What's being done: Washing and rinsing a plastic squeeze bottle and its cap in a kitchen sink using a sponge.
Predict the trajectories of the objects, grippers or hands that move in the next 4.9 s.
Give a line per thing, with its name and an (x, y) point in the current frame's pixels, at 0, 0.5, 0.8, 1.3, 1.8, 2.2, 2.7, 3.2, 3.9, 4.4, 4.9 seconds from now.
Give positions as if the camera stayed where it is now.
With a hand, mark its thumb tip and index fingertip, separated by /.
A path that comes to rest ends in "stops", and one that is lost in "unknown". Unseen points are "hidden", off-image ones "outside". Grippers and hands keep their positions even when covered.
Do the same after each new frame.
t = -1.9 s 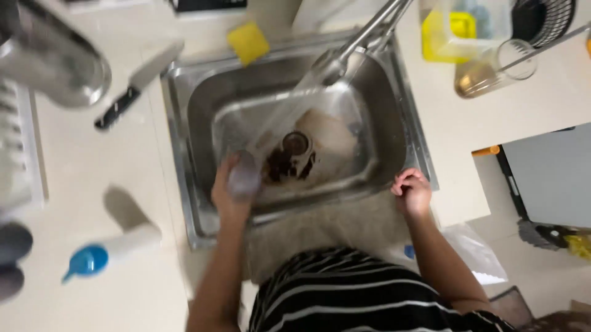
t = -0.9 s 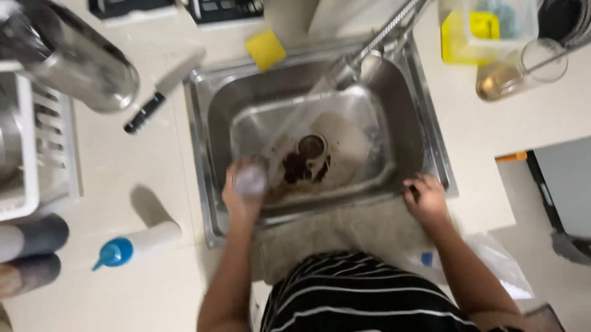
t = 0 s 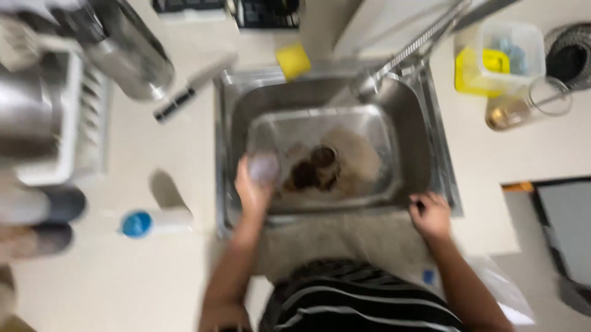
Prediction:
translucent plastic squeeze bottle: (264, 170) (262, 163) (274, 166) (278, 171) (290, 169) (293, 164) (297, 181) (272, 169) (305, 182) (299, 180) (285, 181)
blue nozzle cap: hidden hidden hidden hidden (324, 176) (331, 167) (328, 159) (324, 157) (320, 156) (328, 148) (309, 159)
left hand: (277, 173)/(250, 154) (271, 176)/(257, 164) (282, 174)/(266, 156) (286, 177)/(266, 158) (291, 185)/(262, 151) (280, 178)/(240, 161) (289, 198)/(278, 183) (279, 176)/(267, 169) (300, 205)/(292, 198) (282, 180)/(282, 191) (289, 196)/(268, 185)
right hand: (411, 203)/(412, 199) (413, 203)/(416, 199) (413, 202)/(416, 198) (407, 201)/(409, 195) (315, 190)/(312, 158) (324, 175)/(318, 148) (324, 173)/(322, 145) (370, 199)/(371, 186) (313, 143)/(313, 156) (317, 147)/(316, 143) (321, 155)/(312, 157)

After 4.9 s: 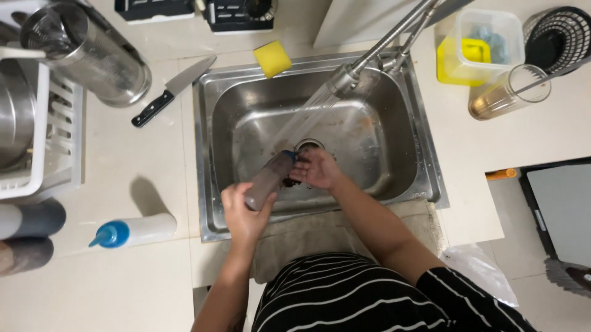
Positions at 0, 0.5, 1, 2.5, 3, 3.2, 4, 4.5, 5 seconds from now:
translucent plastic squeeze bottle: (269, 180) (277, 179) (241, 183) (278, 140) (297, 139) (304, 137) (318, 121) (326, 124) (314, 147)
blue nozzle cap: (293, 157) (293, 150) (299, 135) (313, 128) (319, 129) (324, 126) (343, 114) (352, 117) (329, 133)
yellow sponge with dark scouring side: (272, 58) (272, 58) (272, 58) (272, 58) (272, 58) (272, 58) (273, 51) (310, 89) (300, 140)
left hand: (274, 196)/(251, 185) (274, 204)/(274, 199) (246, 195)/(219, 187) (271, 161)/(250, 148) (276, 143)/(295, 157) (291, 146)/(287, 146) (296, 77)/(289, 71) (309, 95)/(311, 78) (304, 142)/(303, 131)
right hand: (306, 152)/(298, 153) (285, 133)/(293, 143) (301, 124)/(292, 131) (299, 132)/(298, 125) (297, 139)/(311, 109) (291, 144)/(301, 129) (320, 145)/(327, 116) (327, 142)/(336, 119) (310, 162)/(318, 139)

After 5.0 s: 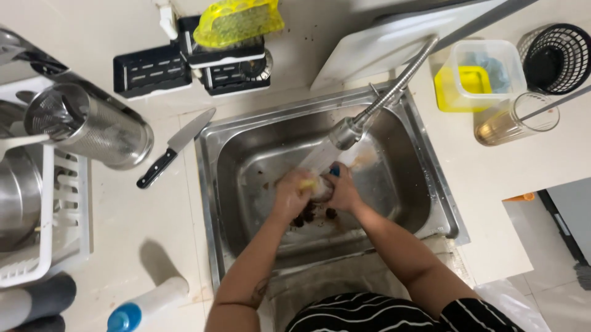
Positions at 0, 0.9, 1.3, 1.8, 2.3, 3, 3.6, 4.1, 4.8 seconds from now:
translucent plastic squeeze bottle: (320, 187) (330, 184) (334, 191) (327, 195) (342, 189) (336, 189) (328, 221) (330, 218) (323, 199)
blue nozzle cap: (334, 172) (337, 164) (337, 169) (335, 173) (342, 169) (334, 176) (325, 192) (325, 198) (334, 182)
yellow sponge with dark scouring side: (307, 184) (306, 197) (313, 204) (305, 199) (318, 196) (326, 211) (312, 227) (314, 227) (310, 211)
left hand: (310, 186)/(309, 175) (316, 205)/(311, 187) (328, 212)/(320, 211) (314, 205)/(300, 203) (317, 207)/(319, 199) (329, 208)/(335, 230) (316, 235)/(309, 236) (320, 242)/(320, 254) (317, 220)/(313, 250)
right hand: (319, 204)/(323, 178) (333, 194)/(327, 175) (341, 195)/(333, 182) (333, 201)/(327, 182) (343, 192)/(338, 182) (327, 190)/(323, 187) (344, 229)/(323, 211) (328, 214)/(322, 211) (323, 191)/(329, 180)

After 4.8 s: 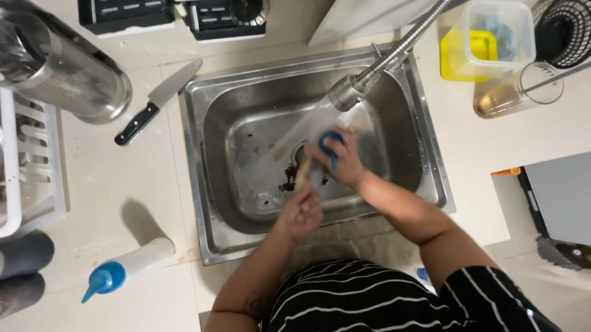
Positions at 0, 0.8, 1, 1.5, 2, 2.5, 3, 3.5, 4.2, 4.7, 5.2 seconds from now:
translucent plastic squeeze bottle: (317, 161) (319, 163) (328, 158) (328, 155) (323, 148) (333, 152) (349, 147) (348, 139) (315, 135) (307, 155) (324, 157)
blue nozzle cap: (330, 145) (318, 143) (316, 142) (315, 140) (301, 137) (316, 134) (333, 135) (318, 151) (303, 167) (362, 165) (361, 162)
yellow sponge with dark scouring side: (303, 173) (314, 176) (324, 179) (322, 167) (320, 163) (327, 167) (336, 167) (319, 160) (264, 152) stops
left hand: (309, 183)/(304, 212) (326, 202)/(324, 198) (339, 212)/(336, 212) (333, 197)/(326, 198) (328, 204)/(318, 209) (336, 202)/(321, 205) (333, 182)/(320, 205) (311, 164)/(314, 169) (310, 148)/(309, 138) (320, 142)/(307, 141) (305, 130)/(301, 130)
right hand: (317, 154)/(324, 142) (323, 141)/(319, 139) (337, 141)/(320, 134) (345, 144)/(318, 125) (344, 129)/(306, 126) (351, 132)/(324, 122) (373, 129)/(341, 124) (365, 115)/(355, 116) (328, 133)/(300, 148) (345, 173)/(344, 162) (333, 182)/(348, 158)

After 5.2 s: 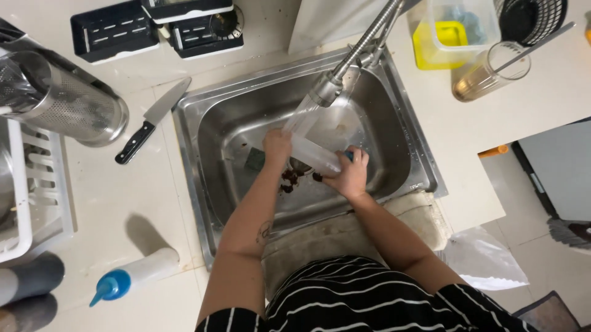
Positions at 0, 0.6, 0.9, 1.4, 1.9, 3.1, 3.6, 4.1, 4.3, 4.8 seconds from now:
translucent plastic squeeze bottle: (312, 155) (300, 151) (294, 143) (284, 176) (305, 164) (313, 150) (309, 168) (313, 180) (316, 171) (305, 164)
blue nozzle cap: (349, 156) (330, 167) (341, 154) (313, 137) (317, 148) (324, 132) (309, 163) (293, 198) (300, 183) (315, 151)
yellow sponge with dark scouring side: (255, 160) (255, 160) (255, 160) (255, 160) hidden hidden (289, 121) (289, 128) (290, 132) (274, 135)
left hand: (291, 131)/(288, 132) (304, 137)/(286, 109) (304, 153)/(292, 120) (301, 171)/(293, 112) (272, 126)/(267, 119) (298, 138)/(293, 142) (305, 118)/(301, 122) (309, 129)/(316, 139) (281, 114)/(308, 119) (283, 141)/(282, 126)
right hand: (325, 179)/(335, 154) (311, 181)/(316, 158) (328, 158)/(326, 151) (300, 150)/(298, 147) (302, 181)/(304, 156) (316, 167)/(318, 144) (312, 173)/(314, 172) (330, 205)/(298, 193) (327, 201)/(305, 183) (313, 193)/(306, 161)

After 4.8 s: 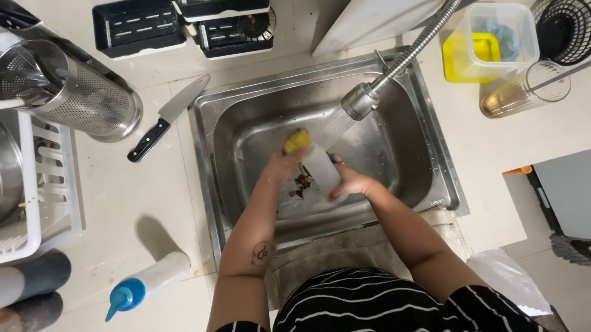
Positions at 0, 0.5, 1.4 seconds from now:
translucent plastic squeeze bottle: (322, 172) (343, 189) (343, 174)
blue nozzle cap: (333, 160) (325, 210) hidden
yellow sponge with dark scouring side: (296, 142) (313, 164) (321, 151)
left hand: (305, 150)/(304, 133) (311, 157)/(322, 145) (327, 157)/(335, 147)
right hand: (330, 203)/(323, 168) (365, 205)/(327, 204) (341, 193)/(333, 170)

